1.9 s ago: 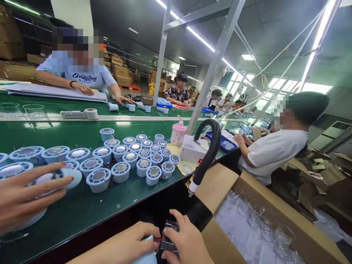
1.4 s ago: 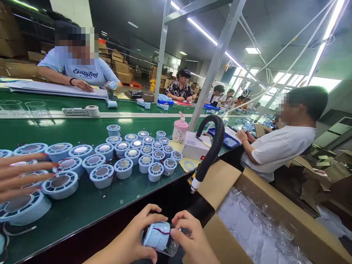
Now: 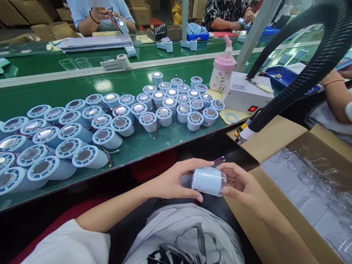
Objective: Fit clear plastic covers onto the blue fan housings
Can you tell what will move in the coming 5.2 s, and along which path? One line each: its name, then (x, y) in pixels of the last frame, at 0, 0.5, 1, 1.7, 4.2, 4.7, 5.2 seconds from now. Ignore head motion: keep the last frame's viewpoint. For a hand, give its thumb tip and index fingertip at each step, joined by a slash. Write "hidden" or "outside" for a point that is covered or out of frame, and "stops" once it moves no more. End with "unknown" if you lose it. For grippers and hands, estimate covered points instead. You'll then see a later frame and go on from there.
blue fan housing: (207, 181) (208, 182) (209, 183) (209, 186) (140, 75) stops
clear plastic cover: (213, 182) (213, 183) (213, 183) (210, 187) (141, 77) stops
blue fan housing: (149, 121) (149, 121) (149, 121) (149, 121) (159, 151) (188, 174) (198, 175)
clear plastic cover: hidden hidden hidden hidden (232, 183) (209, 170) (206, 177)
left hand: (204, 206)/(214, 165) (202, 206)/(215, 167) (200, 206)/(216, 168) (203, 207)/(215, 167) (148, 150)/(166, 148) (196, 184)/(200, 169) (197, 194)/(205, 164)
right hand: (220, 188)/(216, 171) (221, 170)/(216, 176) (218, 164)/(211, 192) (221, 197)/(215, 174) (235, 185)/(225, 172) (205, 182)/(205, 183) (213, 165)/(217, 180)

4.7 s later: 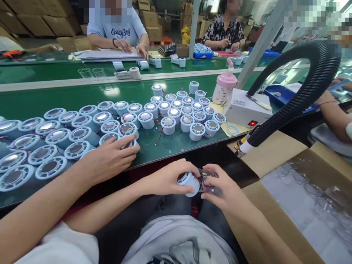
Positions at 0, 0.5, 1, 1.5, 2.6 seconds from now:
blue fan housing: (189, 183) (198, 185) (200, 187) (202, 190) (204, 191)
clear plastic cover: (209, 181) (206, 187) (205, 188) (207, 191) (209, 192)
left hand: (196, 194)/(201, 179) (197, 205)/(205, 174) (198, 207)/(207, 170) (198, 214)/(210, 176) (199, 212)/(211, 178)
right hand: (205, 193)/(205, 194) (214, 176)/(217, 191) (211, 200)/(209, 182) (214, 191)/(211, 181) (213, 174)/(207, 203)

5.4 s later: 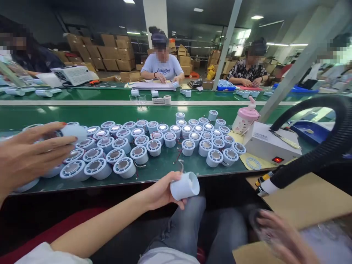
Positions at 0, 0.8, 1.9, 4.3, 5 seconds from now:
blue fan housing: (184, 186) (214, 209) (226, 208) hidden hidden
clear plastic cover: (265, 229) (225, 225) (231, 214) hidden hidden
blue fan housing: hidden (155, 160) (155, 160) (175, 202) (207, 211)
left hand: (183, 176)/(188, 184) (218, 234)/(222, 203) (222, 226)/(231, 192) (182, 181)/(182, 194) (209, 237)/(218, 205)
right hand: (265, 240)/(254, 215) (226, 214)/(227, 228) (236, 230)/(237, 208) (218, 235)/(210, 220) (222, 210)/(224, 227)

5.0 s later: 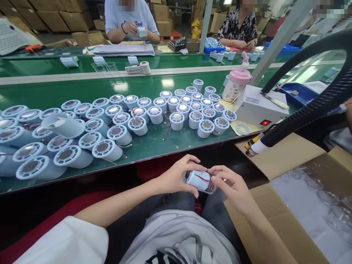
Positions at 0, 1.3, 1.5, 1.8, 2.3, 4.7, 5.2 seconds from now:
blue fan housing: (199, 180) (208, 185) (208, 185) (208, 186) (208, 186) (161, 87) (161, 87)
clear plastic cover: (207, 185) (212, 186) (212, 187) (212, 187) (212, 187) (161, 89) (161, 89)
blue fan housing: hidden (134, 142) (134, 142) (134, 142) (134, 142) (143, 156) (187, 184)
left hand: (201, 200)/(208, 173) (203, 206)/(215, 170) (203, 206)/(215, 170) (202, 207)/(216, 172) (204, 204)/(214, 172) (149, 147)/(150, 149) (198, 175)/(202, 177)
right hand: (213, 176)/(214, 190) (219, 190)/(216, 177) (220, 183)/(216, 176) (222, 175)/(214, 181) (218, 175)/(211, 198) unknown

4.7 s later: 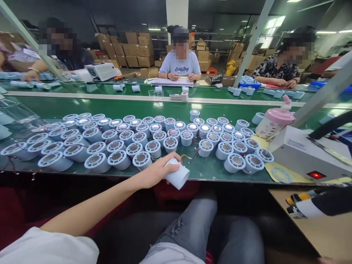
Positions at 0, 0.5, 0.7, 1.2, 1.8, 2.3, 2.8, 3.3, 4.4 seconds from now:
blue fan housing: (177, 174) (215, 219) (222, 215) (226, 215) (233, 221) (238, 229) (239, 232) (239, 235) (240, 237)
clear plastic cover: hidden (246, 216) (240, 223) (237, 228) (239, 226) (243, 233) (244, 237) (244, 239) (241, 238)
left hand: (183, 166)/(181, 168) (225, 212)/(229, 216) (226, 214)/(230, 215) (223, 241)/(234, 208) (231, 236)/(237, 203) (228, 253)/(246, 212) (230, 259)/(248, 216) (225, 263)/(249, 221) (230, 257)/(243, 212)

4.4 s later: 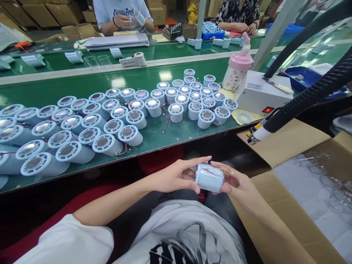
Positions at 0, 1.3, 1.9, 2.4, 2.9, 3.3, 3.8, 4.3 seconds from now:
blue fan housing: (210, 177) (144, 59) stops
clear plastic cover: (211, 178) (145, 63) stops
blue fan housing: (130, 135) (130, 135) (145, 142) (172, 156) (200, 166) (205, 170) (208, 173) (212, 176)
left hand: (204, 195)/(213, 159) (133, 104)/(115, 114) (141, 151)/(151, 141) (174, 145)/(178, 152) (208, 178)/(208, 161) (207, 187)/(213, 159) (206, 191)/(217, 159) (207, 194)/(219, 161)

